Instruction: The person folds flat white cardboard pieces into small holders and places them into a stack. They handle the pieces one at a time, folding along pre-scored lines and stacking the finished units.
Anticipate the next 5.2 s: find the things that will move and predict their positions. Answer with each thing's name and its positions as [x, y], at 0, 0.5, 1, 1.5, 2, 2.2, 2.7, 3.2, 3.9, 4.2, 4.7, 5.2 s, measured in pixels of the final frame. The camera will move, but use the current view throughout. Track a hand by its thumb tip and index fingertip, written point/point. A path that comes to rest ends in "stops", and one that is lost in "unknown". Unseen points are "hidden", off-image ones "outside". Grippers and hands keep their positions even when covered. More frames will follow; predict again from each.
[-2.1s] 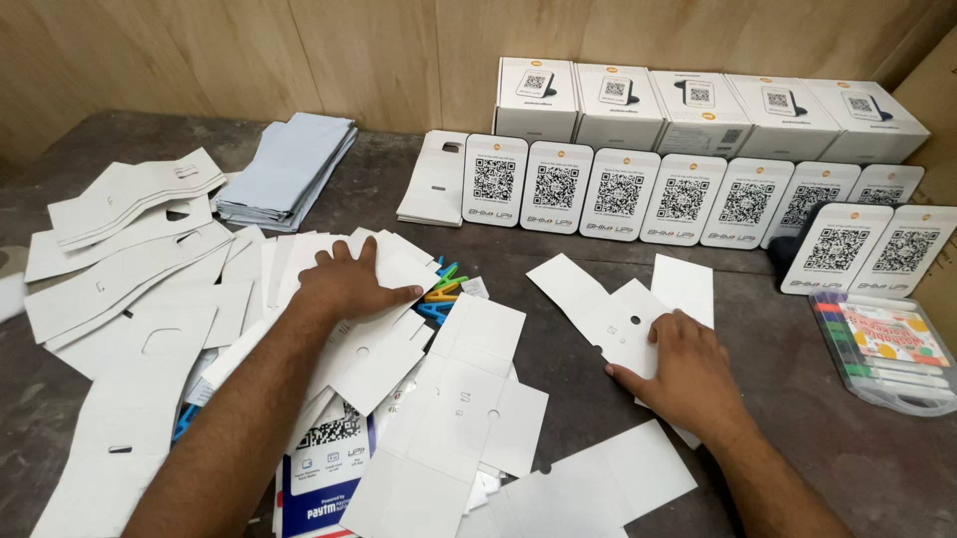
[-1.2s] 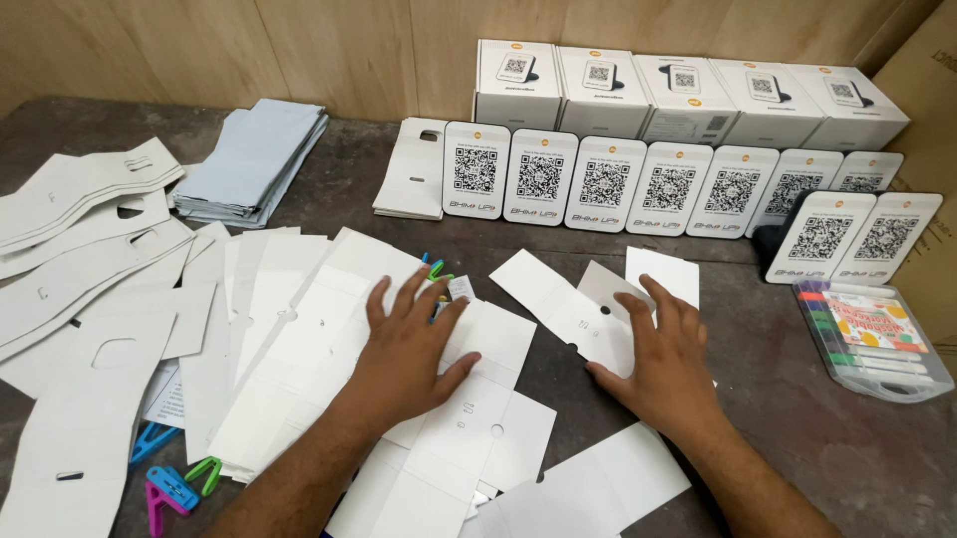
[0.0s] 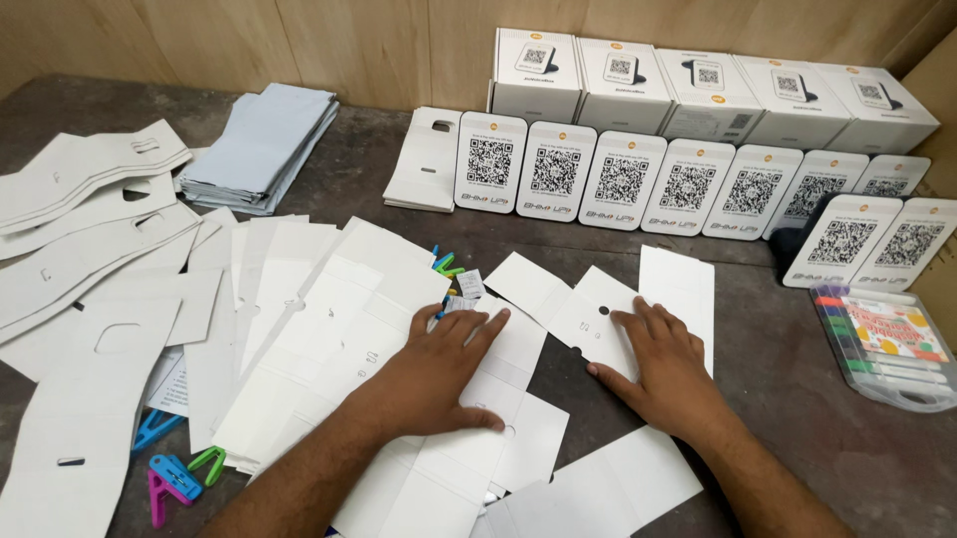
white die-cut cardboard piece: [591, 324] [591, 324] [604, 330] [601, 328] [637, 321] [555, 377] [510, 391] [570, 353] [595, 321] [455, 166] [353, 145] [353, 149]
white die-cut cardboard piece: [473, 409] [479, 418] [480, 425] [451, 433] [456, 408] [468, 391] [502, 393] [562, 356] [591, 323] [448, 168] [353, 145] [353, 149]
left hand: [504, 430]/[500, 313] [501, 431]/[495, 321] [516, 381]/[512, 314] [473, 337]/[445, 273] [461, 326]/[438, 288] [447, 316]/[416, 276] [479, 357]/[441, 267] [512, 378]/[529, 331] [531, 409]/[505, 308] [495, 197]/[379, 104] [372, 187]/[325, 159] [361, 190]/[319, 153]
right hand: [594, 372]/[617, 313] [593, 370]/[619, 315] [593, 373]/[623, 305] [626, 364]/[628, 336] [696, 368]/[699, 323] [602, 385]/[596, 351] [575, 408]/[558, 377] [617, 378]/[609, 358] [674, 398]/[645, 360] [696, 391]/[654, 330] [608, 391]/[577, 349] [591, 397]/[574, 353]

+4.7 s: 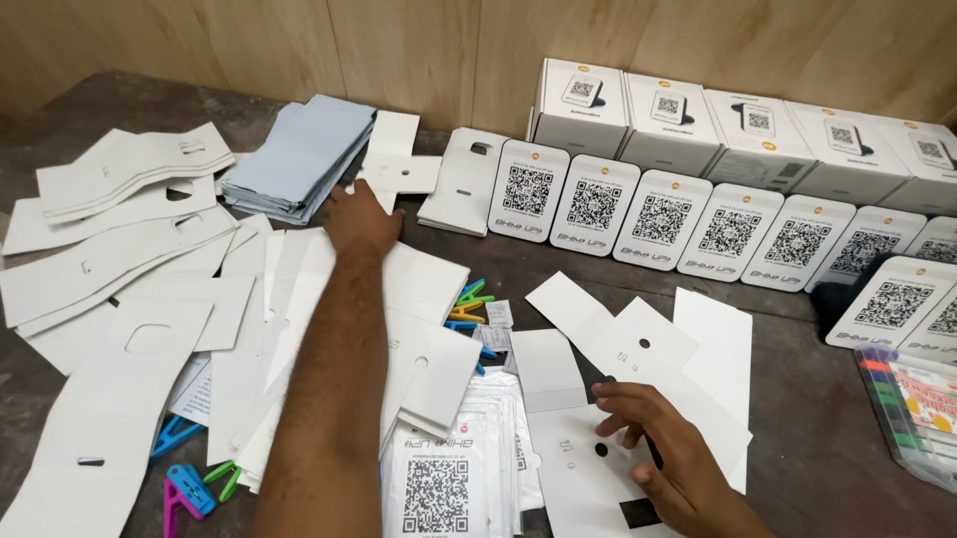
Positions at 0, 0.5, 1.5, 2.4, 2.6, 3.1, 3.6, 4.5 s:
white die-cut cardboard piece: hidden hidden hidden hidden hidden [352, 348] [448, 380] [473, 406]
pile of flat white cardboard pieces: [366, 344] [366, 344] [366, 344] [366, 344] [366, 344] [317, 375] [341, 367] [336, 361]
left hand: [403, 214]/[360, 184] [391, 216]/[354, 176] [317, 207]/[242, 164] [321, 208]/[243, 161] [336, 198]/[263, 158] [420, 352]/[369, 262] [496, 354]/[438, 258] [530, 358]/[505, 324]
right hand: [639, 459]/[605, 404] [620, 461]/[600, 405] [613, 450]/[600, 416] [600, 467]/[592, 421] [594, 471]/[586, 420] [598, 456]/[602, 408] [574, 532]/[557, 437] [562, 534]/[542, 453]

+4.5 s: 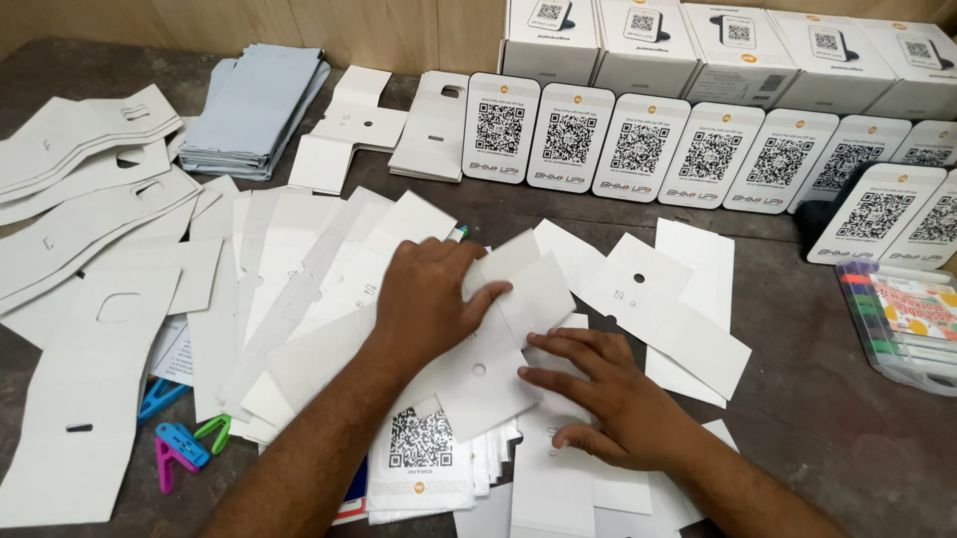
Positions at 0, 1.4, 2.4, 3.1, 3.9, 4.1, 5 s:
white die-cut cardboard piece: [456, 336] [524, 292] [582, 296] [605, 263] [615, 285] [607, 273] [430, 31]
left hand: [508, 286]/[481, 255] [518, 333]/[525, 311] [555, 336]/[549, 299] [573, 361]/[534, 248] [575, 363]/[543, 256] [564, 356]/[533, 259] [442, 116]/[329, 26]
right hand: [549, 444]/[527, 374] [582, 366]/[618, 270] [633, 335]/[645, 313] [619, 331]/[615, 328] [640, 346]/[636, 332] [622, 343]/[618, 343] [673, 335]/[643, 298]

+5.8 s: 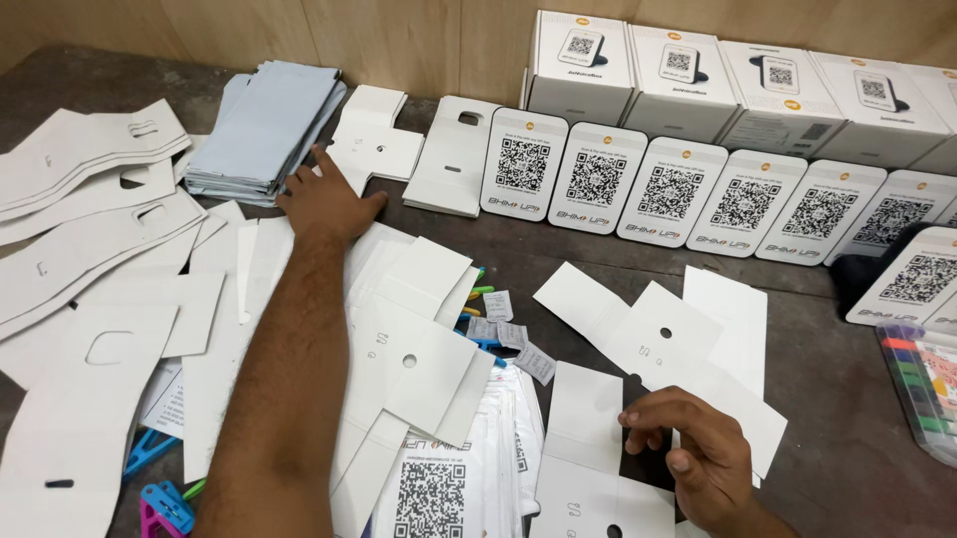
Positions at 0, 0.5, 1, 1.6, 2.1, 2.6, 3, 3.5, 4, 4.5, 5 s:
white die-cut cardboard piece: [579, 519] [579, 519] [579, 519] [579, 519] [579, 519] outside [578, 422] [579, 399] [621, 392] [627, 400] [623, 354]
white die-cut cardboard piece: [650, 350] [650, 350] [650, 350] [650, 350] [619, 369] [630, 359] [674, 332] [583, 395] [627, 390] [633, 397] [625, 350]
left hand: [381, 197]/[307, 144] [361, 212]/[315, 176] [334, 172]/[291, 179] [316, 257]/[289, 234] [530, 361]/[514, 297] outside/[569, 380] [559, 407]/[546, 379] [557, 417]/[561, 383] [577, 429]/[570, 359] [614, 475]/[554, 346] [627, 428]/[507, 334]
right hand: [677, 443]/[633, 422] [670, 446]/[633, 424] [669, 461]/[618, 429] [654, 435]/[635, 411] [624, 421]/[663, 357] [646, 402]/[655, 381] [719, 405]/[720, 383] [629, 459]/[658, 431] [688, 440]/[698, 399] [672, 454]/[658, 436] [740, 489]/[743, 376]

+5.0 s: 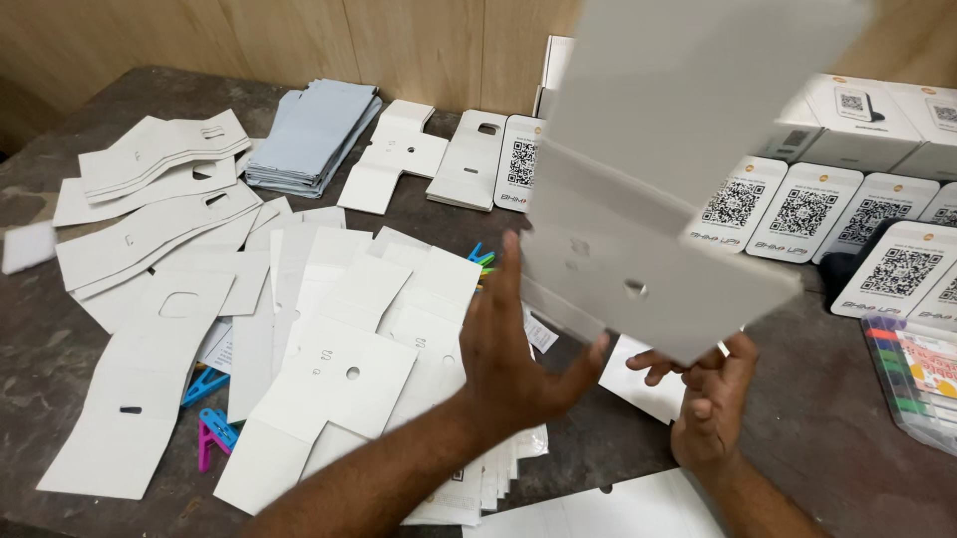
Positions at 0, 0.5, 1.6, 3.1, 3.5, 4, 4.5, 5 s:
white die-cut cardboard piece: [595, 262] [378, 42] [395, 137] stops
white die-cut cardboard piece: [598, 262] [381, 43] [395, 138] stops
white die-cut cardboard piece: [326, 365] hidden hidden [366, 390] [464, 399] [508, 373] [525, 378] [529, 387]
pile of flat white cardboard pieces: [344, 329] [344, 329] [344, 329] [341, 363] [355, 369] [383, 331] stops
left hand: [601, 333]/[508, 236] [390, 131]/[313, 54] [393, 199]/[352, 164] [383, 374]/[355, 301] [479, 365]/[454, 285] [515, 374]/[520, 298] [526, 380]/[525, 292] [523, 362]/[505, 287]
right hand: [699, 404]/[711, 322] [672, 367]/[668, 307] [614, 361]/[649, 314] [607, 390]/[652, 338] [593, 396]/[622, 342] [572, 424]/[590, 369] [611, 418]/[609, 350] [576, 406]/[617, 331]

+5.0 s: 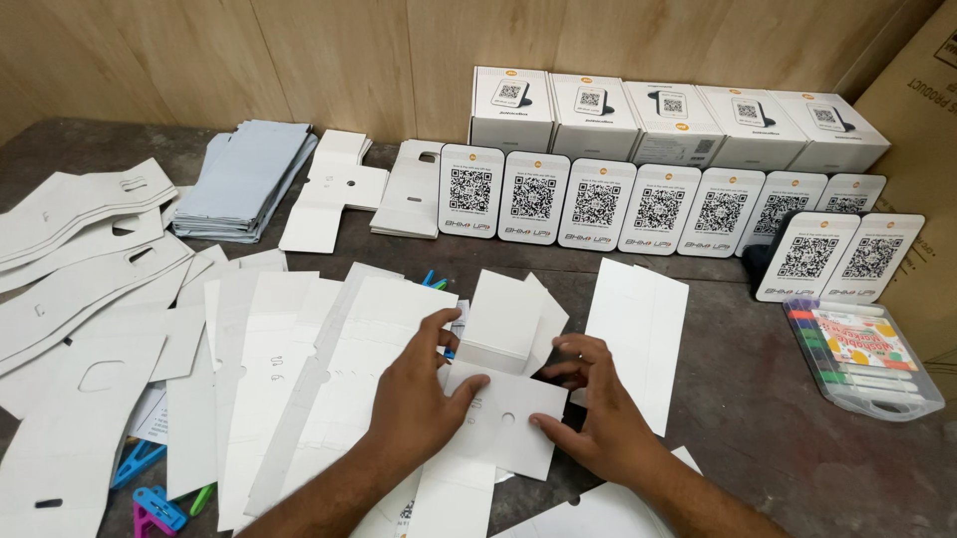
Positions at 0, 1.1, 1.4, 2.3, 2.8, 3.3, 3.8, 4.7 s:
white die-cut cardboard piece: [478, 411] [559, 357] [551, 360] [562, 399] [369, 124] [332, 175] stops
pile of flat white cardboard pieces: [311, 377] [311, 377] [311, 377] [311, 377] [311, 377] [311, 377] [311, 377] [319, 395]
left hand: [479, 384]/[452, 313] [499, 410]/[500, 347] [500, 414]/[490, 328] [521, 435]/[470, 333] [385, 244]/[278, 173] [351, 223]/[290, 180] [340, 225]/[280, 191] [443, 329]/[395, 283]
right hand: [535, 420]/[563, 341] [602, 384]/[600, 360] [594, 384]/[586, 369] [578, 420]/[576, 413] [634, 421]/[593, 366] [593, 406]/[560, 375] [572, 415]/[552, 382] [569, 393]/[577, 346]

